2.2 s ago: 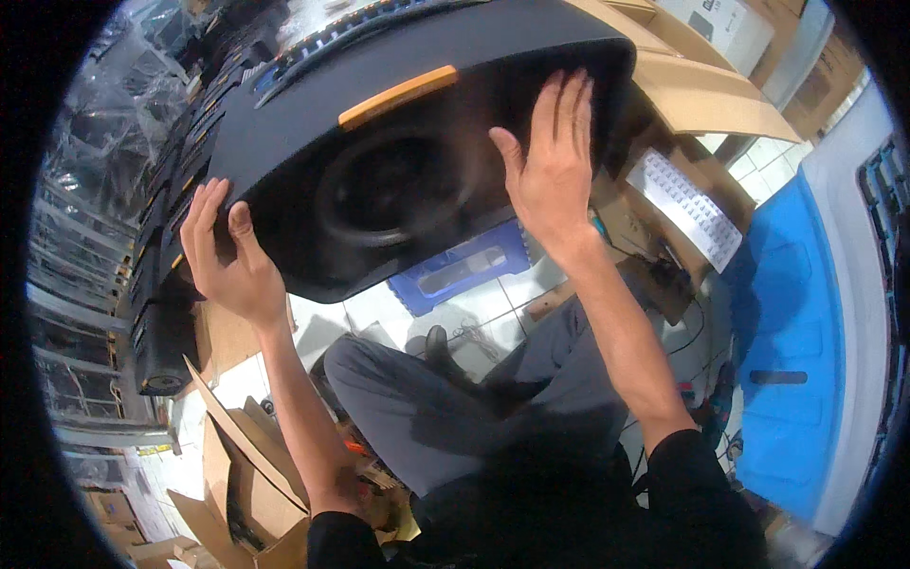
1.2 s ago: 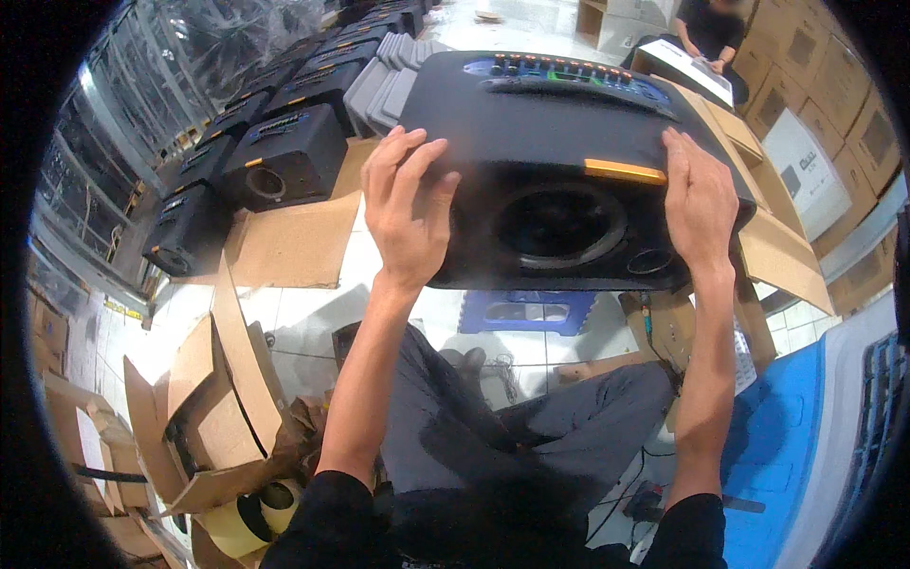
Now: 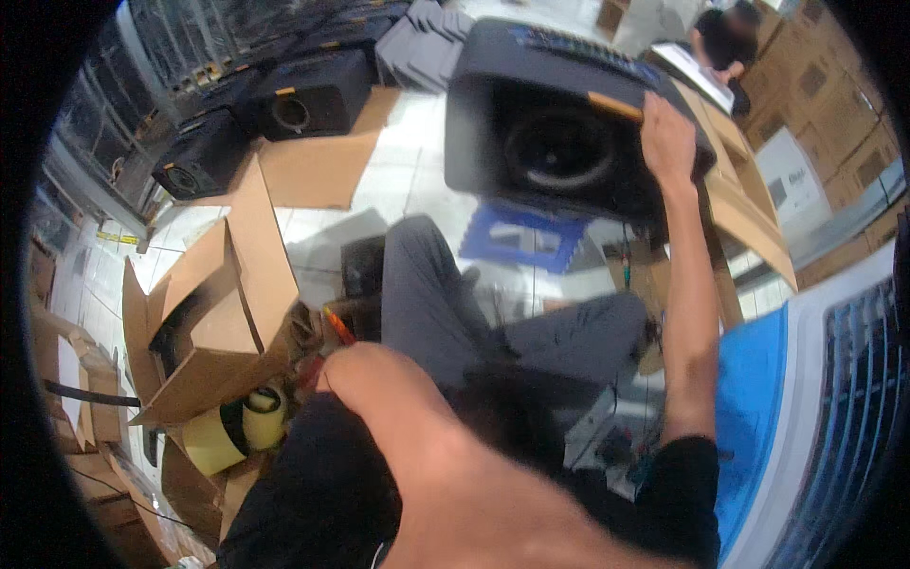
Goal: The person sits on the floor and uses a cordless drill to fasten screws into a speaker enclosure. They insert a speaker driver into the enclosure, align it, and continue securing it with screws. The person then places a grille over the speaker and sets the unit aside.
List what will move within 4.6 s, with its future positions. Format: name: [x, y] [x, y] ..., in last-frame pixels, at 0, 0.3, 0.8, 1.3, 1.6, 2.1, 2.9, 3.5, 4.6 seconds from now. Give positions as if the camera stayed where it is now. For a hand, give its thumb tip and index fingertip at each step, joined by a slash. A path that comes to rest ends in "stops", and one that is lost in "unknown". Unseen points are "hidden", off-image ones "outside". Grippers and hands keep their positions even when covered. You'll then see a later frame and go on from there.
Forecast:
right hand: [646, 100]/[647, 109] [649, 102]/[649, 114] [650, 98]/[650, 111] [653, 98]/[653, 107] [649, 100]/[648, 102] [656, 102]/[652, 107] [662, 100]/[662, 93] [662, 101]/[659, 95] [665, 137]/[666, 121]

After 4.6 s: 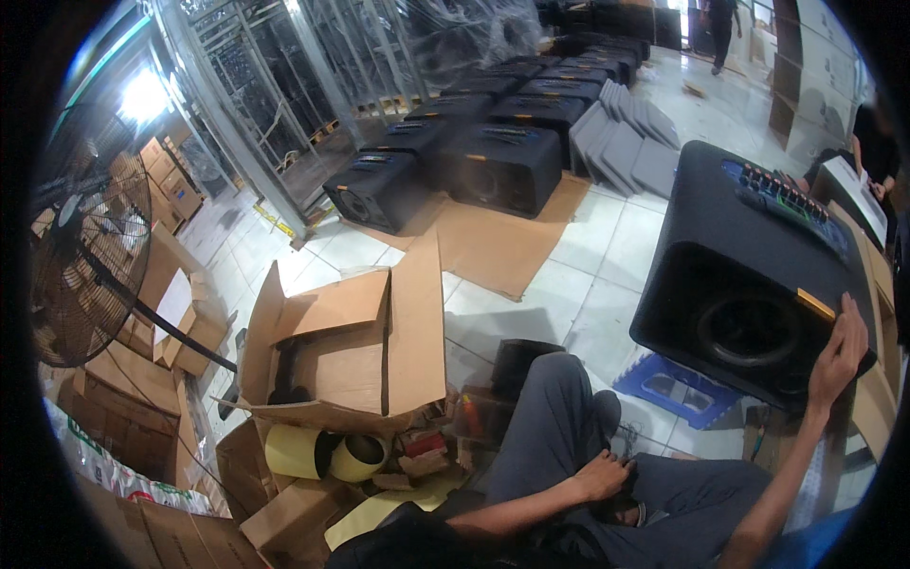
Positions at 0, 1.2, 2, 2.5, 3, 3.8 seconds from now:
black speaker enclosure with orange badge: [754, 277] [753, 278] [753, 278] [761, 277] [771, 281] [773, 287]
right hand: [839, 321]/[843, 300] [838, 321]/[844, 299] [839, 320]/[844, 299] [839, 319]/[843, 300] [831, 316]/[838, 302] [827, 308]/[833, 298]

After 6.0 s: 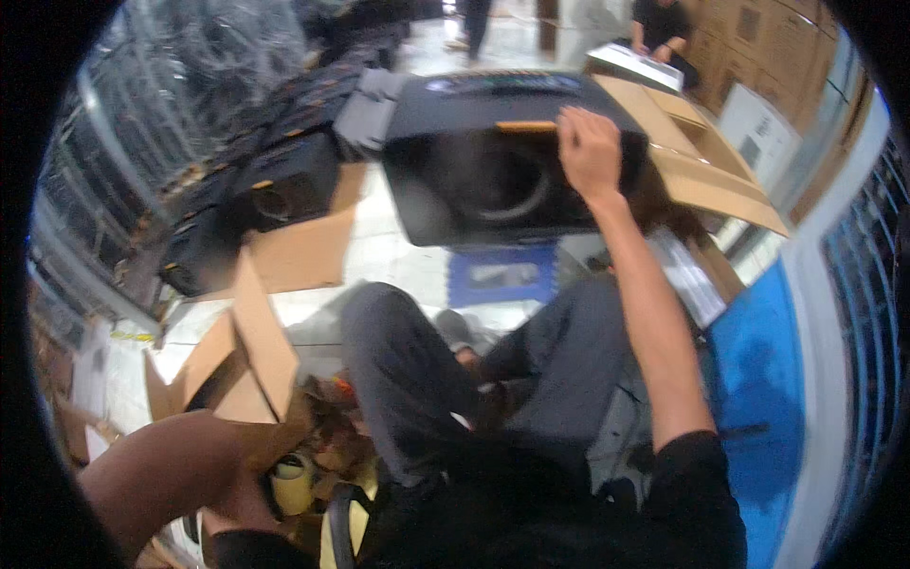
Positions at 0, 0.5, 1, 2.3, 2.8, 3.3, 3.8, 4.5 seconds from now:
right hand: [563, 120]/[566, 113] [562, 120]/[565, 113] [578, 164]/[582, 148] [569, 330]/[571, 336] [662, 272]/[656, 259] [703, 357]/[710, 346] [668, 249]/[666, 237] [523, 130]/[510, 97]

